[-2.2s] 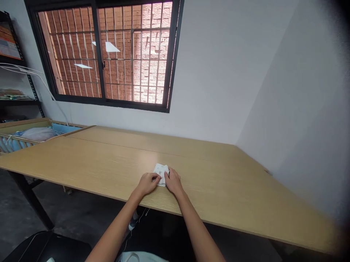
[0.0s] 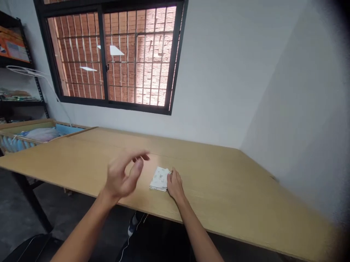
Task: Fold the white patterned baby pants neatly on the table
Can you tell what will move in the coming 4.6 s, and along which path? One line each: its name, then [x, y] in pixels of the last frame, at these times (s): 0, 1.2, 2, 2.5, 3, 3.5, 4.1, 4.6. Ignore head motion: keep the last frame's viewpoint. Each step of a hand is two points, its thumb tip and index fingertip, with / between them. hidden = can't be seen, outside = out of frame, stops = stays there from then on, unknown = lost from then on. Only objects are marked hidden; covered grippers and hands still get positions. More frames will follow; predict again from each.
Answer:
white patterned baby pants: [160, 179] [121, 206] [80, 225] [79, 232] [79, 237] [130, 215] [162, 195] [165, 167]
right hand: [171, 174]/[172, 169] [129, 188]/[132, 187] [70, 241]/[90, 205] unknown

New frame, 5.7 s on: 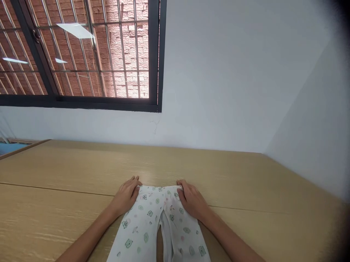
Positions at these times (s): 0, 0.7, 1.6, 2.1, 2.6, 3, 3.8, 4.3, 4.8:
white patterned baby pants: [157, 222] [157, 222] [158, 221] [158, 222] [157, 223] [158, 224] [156, 228] [156, 231] [156, 231]

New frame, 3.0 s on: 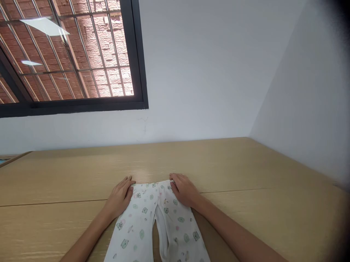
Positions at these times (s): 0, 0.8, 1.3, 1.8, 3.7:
white patterned baby pants: [154, 218] [153, 222] [152, 225] [153, 226] outside

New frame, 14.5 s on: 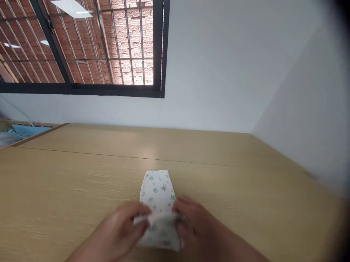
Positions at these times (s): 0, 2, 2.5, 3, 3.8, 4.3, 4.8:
white patterned baby pants: [158, 206] [157, 195] [159, 191] [158, 186] [157, 192] [157, 186] [161, 178]
right hand: [174, 233]/[175, 237] [180, 220]/[171, 214] [164, 167]/[161, 167] [145, 222]/[130, 207] [157, 176]/[152, 169] [171, 196]/[164, 194] [165, 170]/[163, 162]

